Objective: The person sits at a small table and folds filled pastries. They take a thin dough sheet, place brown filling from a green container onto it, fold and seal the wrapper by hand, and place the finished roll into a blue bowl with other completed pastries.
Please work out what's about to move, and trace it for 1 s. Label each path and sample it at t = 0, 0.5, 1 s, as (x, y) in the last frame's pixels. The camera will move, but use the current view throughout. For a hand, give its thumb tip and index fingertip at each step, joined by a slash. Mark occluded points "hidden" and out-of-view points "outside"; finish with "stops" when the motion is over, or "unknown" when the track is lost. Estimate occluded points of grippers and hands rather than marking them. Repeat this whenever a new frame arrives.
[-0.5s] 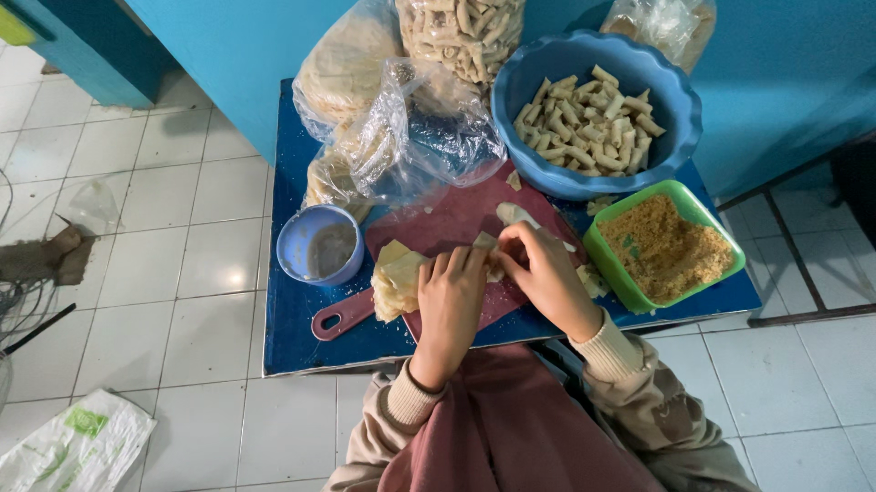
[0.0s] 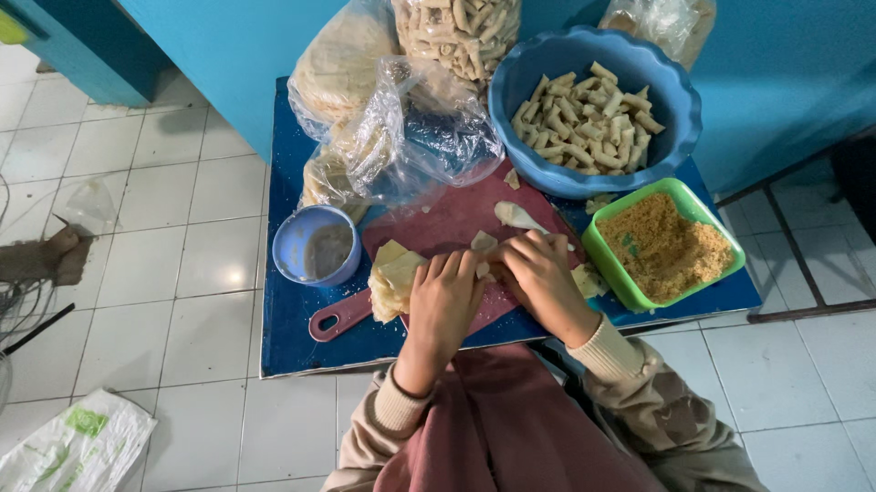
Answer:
left hand: (483, 279)/(476, 263) (482, 261)/(471, 255) (476, 247)/(471, 233)

